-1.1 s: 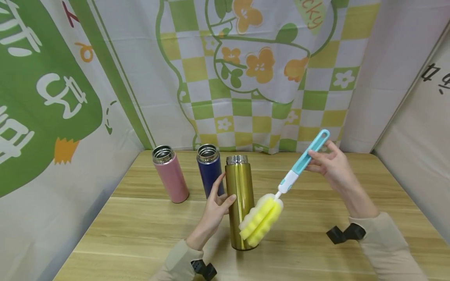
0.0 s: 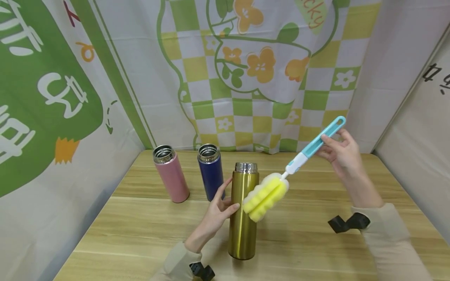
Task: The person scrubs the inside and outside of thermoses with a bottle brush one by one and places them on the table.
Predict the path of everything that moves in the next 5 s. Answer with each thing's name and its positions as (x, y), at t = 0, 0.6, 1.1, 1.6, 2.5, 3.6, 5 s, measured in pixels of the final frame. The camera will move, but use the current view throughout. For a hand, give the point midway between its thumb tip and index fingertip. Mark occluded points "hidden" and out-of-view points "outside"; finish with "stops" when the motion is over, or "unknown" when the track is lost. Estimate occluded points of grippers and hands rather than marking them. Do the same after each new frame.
yellow sponge bottle brush with teal handle: (292, 169) (298, 153) (306, 148) (314, 152) (310, 152) (288, 184) (291, 173)
right hand: (315, 133) (330, 126) (340, 129) (348, 134) (343, 132) (308, 147) (315, 138)

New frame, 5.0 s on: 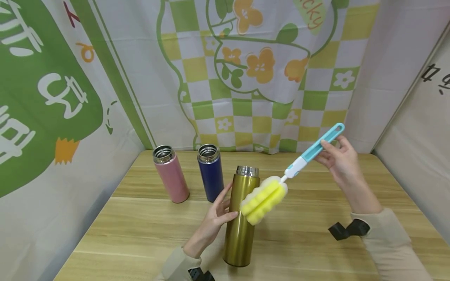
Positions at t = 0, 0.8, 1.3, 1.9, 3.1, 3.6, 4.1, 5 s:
yellow sponge bottle brush with teal handle: (290, 173) (304, 154) (314, 158) (313, 158) (294, 173) (286, 197) (282, 205) (298, 165)
right hand: (314, 138) (337, 136) (345, 139) (344, 139) (318, 142) (302, 155) (296, 161) (325, 138)

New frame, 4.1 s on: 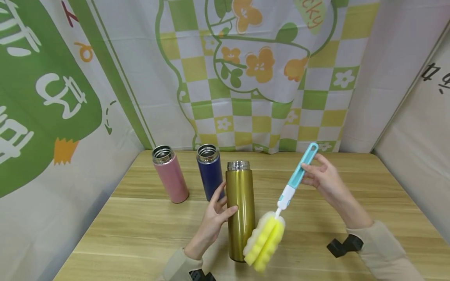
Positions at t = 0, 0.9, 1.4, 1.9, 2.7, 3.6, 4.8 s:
gold thermos: (241, 212) (241, 222) (239, 223) (234, 218) (238, 216) (241, 216) (239, 212)
yellow sponge bottle brush with teal handle: (282, 205) (297, 165) (302, 155) (315, 160) (313, 159) (298, 170) (283, 206)
left hand: (225, 192) (227, 199) (233, 201) (225, 196) (225, 195) (224, 192) (223, 189)
right hand: (295, 161) (325, 138) (333, 136) (346, 140) (344, 138) (325, 142) (296, 163)

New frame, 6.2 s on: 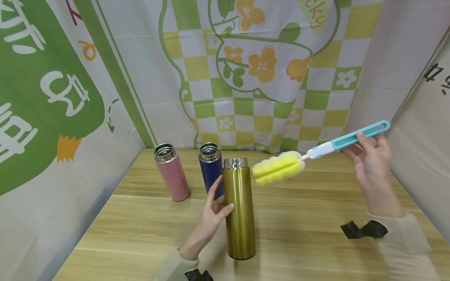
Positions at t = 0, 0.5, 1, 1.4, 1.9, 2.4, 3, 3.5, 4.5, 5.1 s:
gold thermos: (239, 210) (227, 193) (220, 182) (219, 179) (221, 178) (220, 176) (217, 179) (218, 181) (230, 174) (244, 172)
yellow sponge bottle brush with teal handle: (316, 152) (318, 164) (309, 180) (306, 183) (296, 187) (284, 196) (299, 194) (298, 189) (304, 202) (315, 207)
left hand: (221, 188) (206, 179) (196, 172) (196, 169) (197, 169) (196, 169) (195, 172) (196, 174) (211, 169) (231, 167)
right hand: (351, 133) (351, 140) (337, 150) (333, 154) (321, 161) (308, 171) (324, 169) (323, 166) (330, 181) (342, 190)

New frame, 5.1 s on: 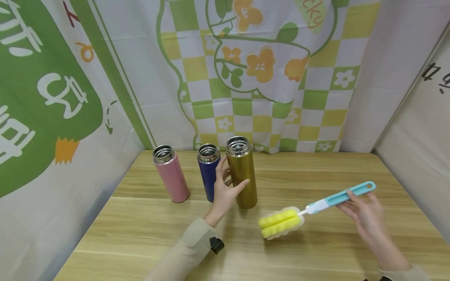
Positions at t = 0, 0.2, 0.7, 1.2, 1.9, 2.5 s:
yellow sponge bottle brush with teal handle: (314, 208) (313, 213) (307, 217) (303, 216) (295, 216) (292, 217)
left hand: (230, 168) (232, 167) (237, 166) (239, 168) (235, 170) (221, 193)
right hand: (341, 190) (337, 193) (331, 198) (327, 199) (317, 200) (312, 201)

